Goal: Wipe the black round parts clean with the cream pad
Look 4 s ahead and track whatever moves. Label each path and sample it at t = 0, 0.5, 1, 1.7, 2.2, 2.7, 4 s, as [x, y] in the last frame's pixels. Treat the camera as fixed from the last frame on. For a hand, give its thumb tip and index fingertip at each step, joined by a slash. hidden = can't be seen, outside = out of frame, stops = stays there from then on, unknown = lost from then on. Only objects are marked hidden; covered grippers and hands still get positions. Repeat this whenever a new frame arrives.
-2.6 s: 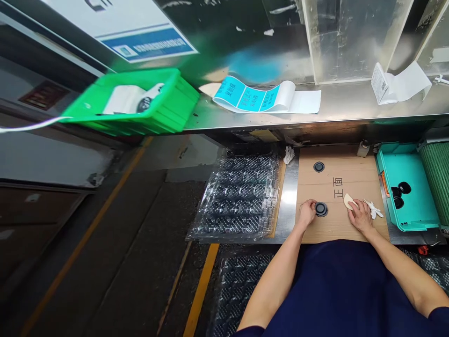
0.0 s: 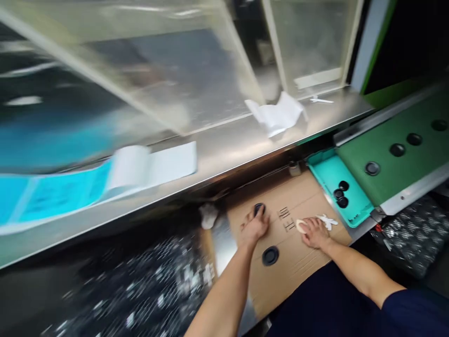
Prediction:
cream half-round pad: [301, 226] hidden hidden [288, 246] [289, 251] [287, 252] [299, 256]
black round part: [372, 168] [372, 168] [320, 212] [289, 254] [291, 245] [290, 245] [292, 253]
left hand: [268, 214]/[263, 206] [375, 173]/[372, 159] [324, 211]/[324, 203] [280, 249]/[290, 242] [281, 246]/[289, 239] [281, 247]/[288, 241] [281, 249]/[291, 244]

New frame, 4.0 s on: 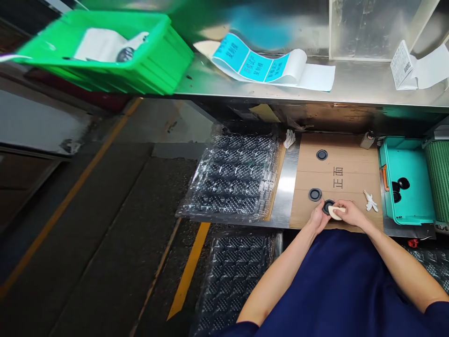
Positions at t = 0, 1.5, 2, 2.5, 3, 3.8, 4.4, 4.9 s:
cream half-round pad: [335, 213] [342, 203] stops
black round part: [328, 207] [319, 193] [323, 195] [325, 220] [330, 224] [331, 225] stops
small white cotton swab: hidden hidden hidden [352, 199] [333, 217] [339, 221] stops
left hand: [323, 198]/[333, 199] [311, 188]/[326, 187] [311, 189]/[329, 190] [321, 208]/[333, 216] [328, 209]/[337, 224] [329, 207]/[338, 226] stops
right hand: [334, 208]/[332, 207] [345, 201]/[343, 201] [343, 204]/[342, 201] [354, 202]/[351, 200] [334, 217]/[334, 219] [337, 220]/[335, 222] stops

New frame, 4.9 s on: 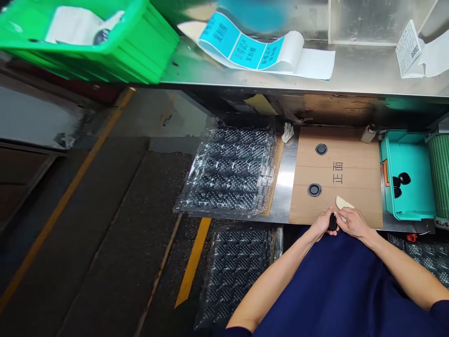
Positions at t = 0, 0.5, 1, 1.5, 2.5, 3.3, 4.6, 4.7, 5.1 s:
black round part: [333, 222] [333, 221] [333, 221] [334, 220] [326, 209] [329, 206] stops
small white cotton swab: [340, 216] hidden hidden hidden [348, 199] [346, 199] [335, 206] [333, 211] [338, 199]
left hand: [332, 203]/[339, 223] [333, 203]/[339, 224] [333, 203]/[339, 224] [333, 205]/[338, 224] [322, 201]/[336, 208] [323, 193]/[339, 199] [322, 193]/[332, 200] stops
right hand: [337, 214]/[336, 218] [337, 215]/[339, 218] [337, 214]/[339, 218] [337, 214]/[339, 218] [346, 201]/[343, 204] [346, 199]/[344, 198] [333, 210]/[332, 210] [333, 210]/[332, 211] [339, 202]/[338, 204]

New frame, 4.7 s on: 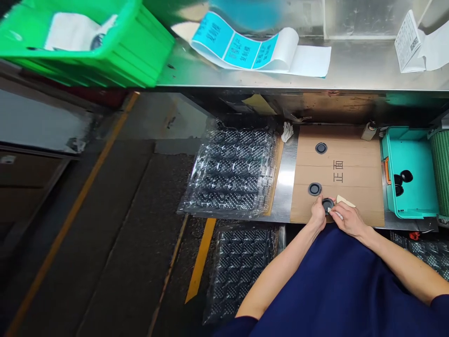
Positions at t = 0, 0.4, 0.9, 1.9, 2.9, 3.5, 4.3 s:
cream half-round pad: [344, 201] [344, 201] [344, 201] [344, 201] [344, 201] [344, 201] [353, 193]
black round part: [328, 205] [326, 205] [333, 201] [331, 206] [312, 189] stops
small white cotton swab: [333, 211] [338, 199] [361, 192] hidden [326, 147] [330, 145] hidden
left hand: [321, 192]/[331, 200] [320, 191]/[332, 199] [345, 206]/[332, 186] [329, 193]/[334, 203] [325, 204]/[326, 211] [325, 204]/[325, 210] [326, 214]/[322, 217]
right hand: [333, 210]/[332, 211] [339, 202]/[338, 204] [360, 193]/[360, 195] [347, 203]/[347, 193] [326, 147]/[328, 151] [328, 147]/[331, 147] [344, 201]/[347, 190]

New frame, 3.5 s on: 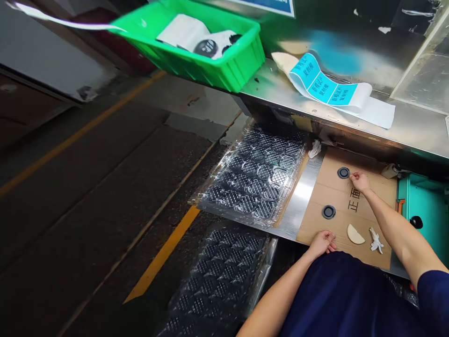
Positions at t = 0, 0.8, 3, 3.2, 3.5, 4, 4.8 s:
cream half-round pad: [355, 235] [365, 228] [347, 208] [347, 209] hidden hidden [366, 209]
black round part: hidden outside outside outside outside [423, 227] [352, 208]
left hand: [337, 232]/[334, 239] [336, 244]/[330, 245] unknown
right hand: [351, 177]/[352, 177] [356, 234]/[360, 223] [339, 213]/[343, 208] [340, 213]/[343, 208] unknown

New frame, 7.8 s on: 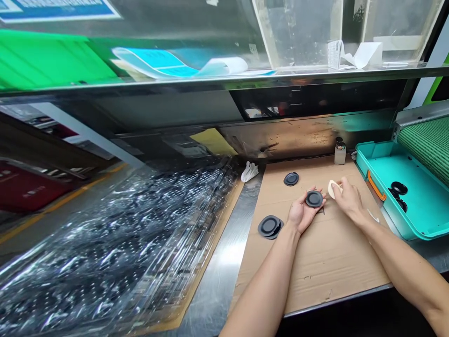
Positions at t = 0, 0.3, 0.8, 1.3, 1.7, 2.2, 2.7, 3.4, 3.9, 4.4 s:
black round part: [314, 198] [307, 197] [313, 203] [313, 204] [306, 201] [316, 201] [312, 202] [277, 230] hidden hidden
black round part: outside outside outside outside outside outside outside outside outside [412, 148]
small white cotton swab: hidden hidden [321, 198] [313, 194] [343, 180] [347, 183] [346, 183] hidden hidden hidden
left hand: [307, 190]/[314, 187] [298, 191]/[315, 189] [302, 188]/[319, 196] [306, 186]/[320, 196] [301, 195]/[314, 191] [333, 207]/[313, 183] [324, 200]/[318, 191] [282, 211]/[274, 220] outside/[438, 138] [424, 152]/[413, 144]
right hand: [332, 186]/[334, 184] [350, 197]/[354, 189] [322, 199]/[318, 199] [315, 196]/[314, 199] [342, 181]/[341, 182] [346, 183]/[346, 184] [346, 183]/[346, 184] [347, 187]/[344, 189] [349, 188]/[343, 185] [353, 186]/[349, 186]

